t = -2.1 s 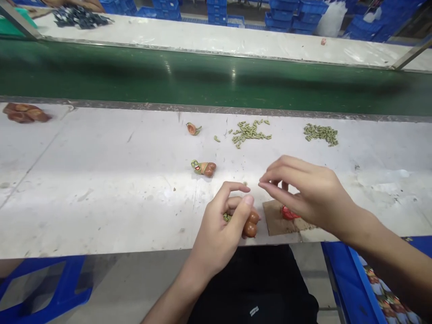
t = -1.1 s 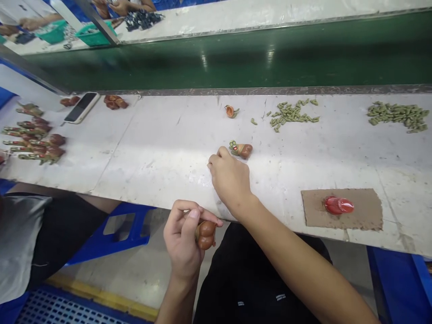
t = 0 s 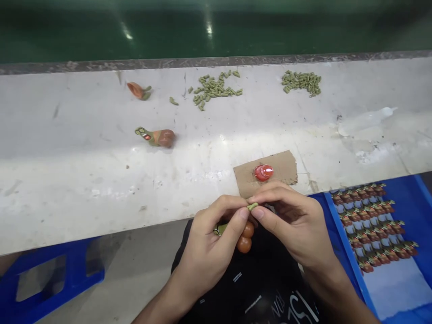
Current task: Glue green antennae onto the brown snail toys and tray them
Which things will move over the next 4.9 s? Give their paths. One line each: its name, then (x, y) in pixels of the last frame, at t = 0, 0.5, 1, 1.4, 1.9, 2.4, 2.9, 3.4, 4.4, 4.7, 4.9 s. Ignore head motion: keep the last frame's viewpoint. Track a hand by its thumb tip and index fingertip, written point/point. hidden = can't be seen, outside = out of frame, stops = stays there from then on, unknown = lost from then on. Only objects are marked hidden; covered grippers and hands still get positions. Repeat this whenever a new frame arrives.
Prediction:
brown and green snail toy: (240, 234) (250, 230) (244, 217) (247, 217) (252, 207) (253, 206) (252, 210) (226, 188) (215, 190) (230, 186) (225, 187)
small green antenna piece: (252, 206) (270, 199) (277, 172) (274, 173) (275, 187) (267, 190) (265, 192) (234, 170) (215, 163) (234, 165) (225, 164)
small green antenna piece: hidden hidden hidden hidden hidden hidden hidden hidden (269, 149) (260, 191) (258, 188)
left hand: (248, 205)/(255, 215) (254, 210)/(262, 216) (244, 211)/(256, 207) (244, 210)/(256, 208) (259, 203)/(263, 197) (260, 203)/(264, 197) (262, 211)/(267, 200) (222, 177)/(231, 182) (239, 184)/(227, 181) (259, 184)/(243, 181) (253, 183)/(241, 181)
right hand: (249, 207)/(250, 206) (268, 197)/(266, 196) (285, 170)/(276, 173) (281, 173)/(271, 176) (274, 185)/(273, 184) (265, 191)/(266, 189) (263, 197)/(261, 197) (305, 96)/(298, 87) (269, 146)/(275, 144) (259, 188)/(267, 185) (257, 193)/(259, 184)

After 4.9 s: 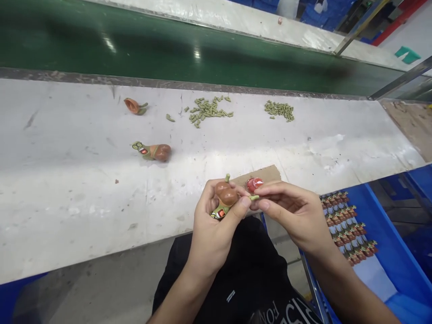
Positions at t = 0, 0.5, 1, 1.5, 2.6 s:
brown and green snail toy: (224, 198) (231, 205) (233, 212) (234, 209) (245, 217)
small green antenna piece: (227, 177) (229, 188) (228, 196) (234, 193) (250, 203)
small green antenna piece: (254, 197) (274, 184) (265, 185) (266, 191) (258, 207)
left hand: (249, 194)/(238, 193) (239, 207)/(240, 204) (248, 212)/(240, 210) (250, 210)/(246, 211) (258, 221)/(258, 211)
right hand: (253, 202)/(255, 194) (276, 184)/(271, 187) (270, 186)/(264, 189) (268, 189)/(265, 191) (258, 206)/(256, 205)

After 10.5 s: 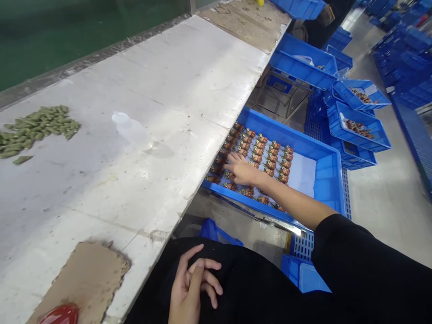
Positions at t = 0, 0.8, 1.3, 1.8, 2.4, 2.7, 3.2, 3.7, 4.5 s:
right hand: (229, 177)/(223, 170) (258, 177)/(249, 172) (278, 181)/(268, 174) (265, 179)/(253, 169) (258, 174)/(240, 165) (272, 180)/(256, 171) (289, 192)/(278, 179) (283, 203)/(286, 200) (278, 198)/(282, 198)

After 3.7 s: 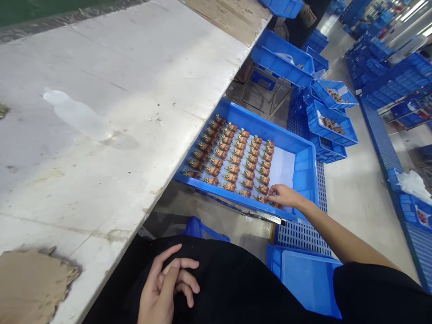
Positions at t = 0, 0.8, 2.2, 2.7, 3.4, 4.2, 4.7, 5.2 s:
right hand: (265, 197)/(268, 194) (260, 192)/(264, 193) (275, 185)/(276, 190) outside unknown

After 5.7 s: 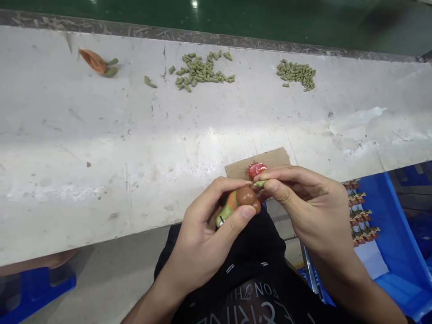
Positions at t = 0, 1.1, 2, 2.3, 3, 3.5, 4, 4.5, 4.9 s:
brown and green snail toy: (238, 204) (198, 166) (211, 186) (216, 191) (237, 199) (241, 199) (247, 233) (272, 295) (280, 300)
small green antenna piece: (260, 184) (202, 150) (213, 162) (216, 166) (243, 175) (246, 176) (258, 224) (295, 308) (303, 308)
small green antenna piece: hidden hidden (272, 164) (266, 174) (267, 185) (263, 187) (268, 217) (290, 258) (291, 260)
left hand: (253, 201)/(254, 191) (196, 161)/(202, 164) (229, 184)/(223, 179) (237, 190)/(235, 184) (260, 201)/(256, 195) (259, 202)/(255, 193) (262, 235)/(268, 215) (259, 270)/(286, 258) (270, 285)/(305, 265)
right hand: (258, 181)/(260, 180) (287, 85)/(277, 84) (272, 169)/(269, 171) (271, 173)/(265, 176) (263, 184)/(264, 181) (258, 186)/(261, 182) (261, 220)/(266, 213) (278, 257)/(297, 259) (284, 258)/(302, 268)

